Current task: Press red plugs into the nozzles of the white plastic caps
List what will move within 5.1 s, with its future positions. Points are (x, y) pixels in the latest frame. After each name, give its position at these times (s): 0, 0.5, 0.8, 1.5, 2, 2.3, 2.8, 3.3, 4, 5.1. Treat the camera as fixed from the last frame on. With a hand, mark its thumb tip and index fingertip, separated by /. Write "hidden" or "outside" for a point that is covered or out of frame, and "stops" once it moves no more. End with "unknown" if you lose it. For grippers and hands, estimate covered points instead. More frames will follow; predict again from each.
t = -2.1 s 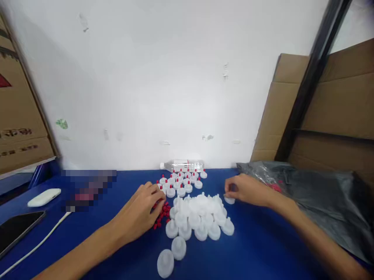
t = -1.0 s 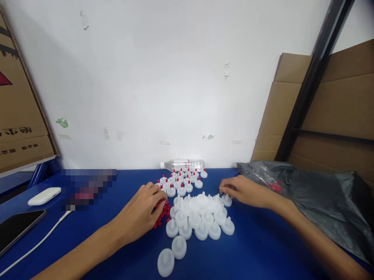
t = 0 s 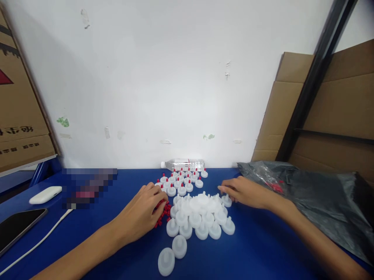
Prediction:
white plastic nozzle cap: (199, 184) (199, 184) (199, 184) (205, 190) (203, 192) (235, 174) (237, 209) (232, 212) stops
white plastic nozzle cap: (204, 173) (204, 173) (204, 173) (204, 173) (204, 173) (204, 173) (204, 173) (204, 173) (203, 174) (241, 200)
left hand: (165, 200)/(167, 206) (165, 201)/(167, 207) (164, 202)/(166, 208) (172, 209)/(174, 202) (161, 200)/(158, 220) (160, 190)/(159, 198) (162, 196)/(167, 200) (162, 197)/(169, 199) (162, 201)/(169, 204) (178, 187)/(164, 211)
right hand: (219, 187)/(224, 197) (219, 180)/(221, 191) (211, 183)/(200, 180) (202, 199)/(204, 195) (211, 199)/(203, 198) (231, 174)/(229, 175) (238, 216)/(237, 211) (224, 187)/(227, 189) (204, 173)/(201, 176) (241, 209)/(242, 207)

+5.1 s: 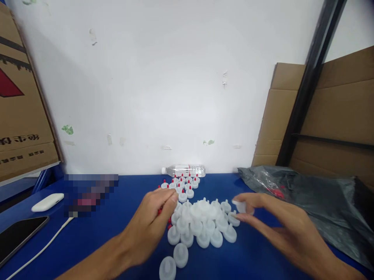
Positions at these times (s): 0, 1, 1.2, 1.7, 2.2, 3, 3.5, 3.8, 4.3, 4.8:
white plastic nozzle cap: (240, 206) (241, 235) stops
left hand: (179, 193)/(166, 218) (164, 203)/(165, 208) (163, 204)/(165, 209) (162, 204)/(164, 210) (165, 222)/(160, 229) (170, 231)/(163, 240) (168, 218)/(165, 227) (167, 214)/(166, 221) (162, 205)/(165, 211) (167, 203)/(171, 197)
right hand: (240, 215)/(242, 213) (256, 247)/(255, 241) (251, 226)/(249, 221) (224, 187)/(218, 185) (230, 186)/(215, 183) (228, 187)/(213, 186) (228, 187)/(212, 187) (231, 185)/(214, 185) (193, 182)/(185, 195) (182, 209)/(179, 192)

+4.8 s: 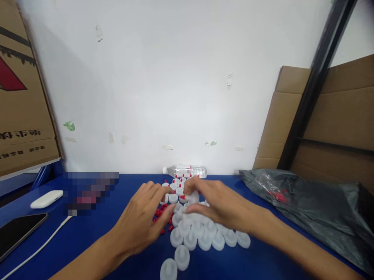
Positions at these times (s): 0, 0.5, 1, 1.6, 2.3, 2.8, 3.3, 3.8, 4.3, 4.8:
white plastic nozzle cap: (192, 199) (185, 211) (236, 189) (233, 207) (234, 211) (229, 198) (228, 204) (228, 206) stops
left hand: (170, 203)/(174, 198) (169, 207)/(166, 224) (166, 194)/(162, 200) (166, 197)/(166, 199) (168, 200)/(167, 202) (168, 200)/(167, 203) (169, 201)/(169, 204) stops
right hand: (185, 211)/(183, 193) (190, 215)/(196, 217) (233, 188)/(232, 189) (229, 201)/(230, 201) (230, 207)/(230, 206) (228, 194)/(228, 194) (227, 198)/(227, 197) (227, 201)/(227, 201) stops

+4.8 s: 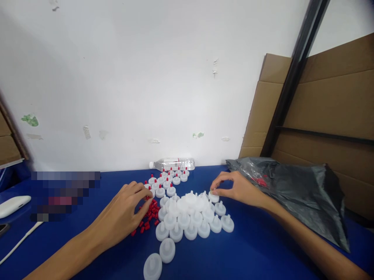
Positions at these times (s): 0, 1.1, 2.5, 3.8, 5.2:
white plastic nozzle cap: hidden hidden (183, 166) (224, 197) (212, 198)
left hand: (152, 199)/(153, 201) (152, 199)/(154, 202) (144, 193)/(150, 196) (149, 189)/(145, 202) (150, 197)/(147, 207)
right hand: (212, 192)/(211, 192) (214, 175)/(208, 187) (166, 170)/(168, 174) (220, 199)/(221, 196) (214, 194)/(215, 198)

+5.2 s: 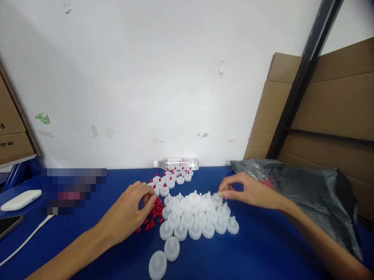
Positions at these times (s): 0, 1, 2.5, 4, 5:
white plastic nozzle cap: (188, 177) (191, 164) (218, 198) (219, 201) (217, 202)
left hand: (156, 195)/(152, 205) (152, 191)/(155, 195) (153, 189)/(144, 206) (156, 192)/(150, 206) (157, 205)/(163, 208)
right hand: (220, 195)/(221, 198) (184, 165)/(184, 165) (219, 194)/(219, 192) (219, 202)/(218, 199) (192, 168)/(185, 173)

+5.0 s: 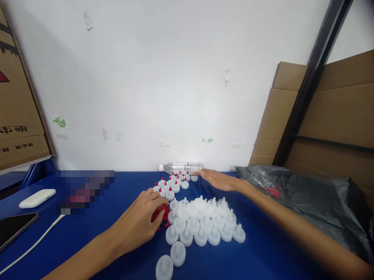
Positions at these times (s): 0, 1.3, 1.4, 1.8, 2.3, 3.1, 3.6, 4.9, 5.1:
white plastic nozzle cap: (195, 177) (222, 172) (228, 175) (225, 198) (222, 198) (221, 199) (221, 201) (225, 205) (226, 205)
left hand: (164, 209)/(170, 211) (144, 178)/(138, 198) (150, 183)/(142, 200) (157, 192)/(149, 209) (158, 195)/(150, 211) (159, 197)/(153, 212) stops
right hand: (199, 173)/(191, 177) (219, 178)/(214, 165) (224, 174)/(223, 170) (221, 194)/(222, 193) (220, 194)/(221, 192) (221, 196)/(223, 194) (221, 197)/(223, 195) (221, 200)/(220, 200) (221, 199)/(219, 200)

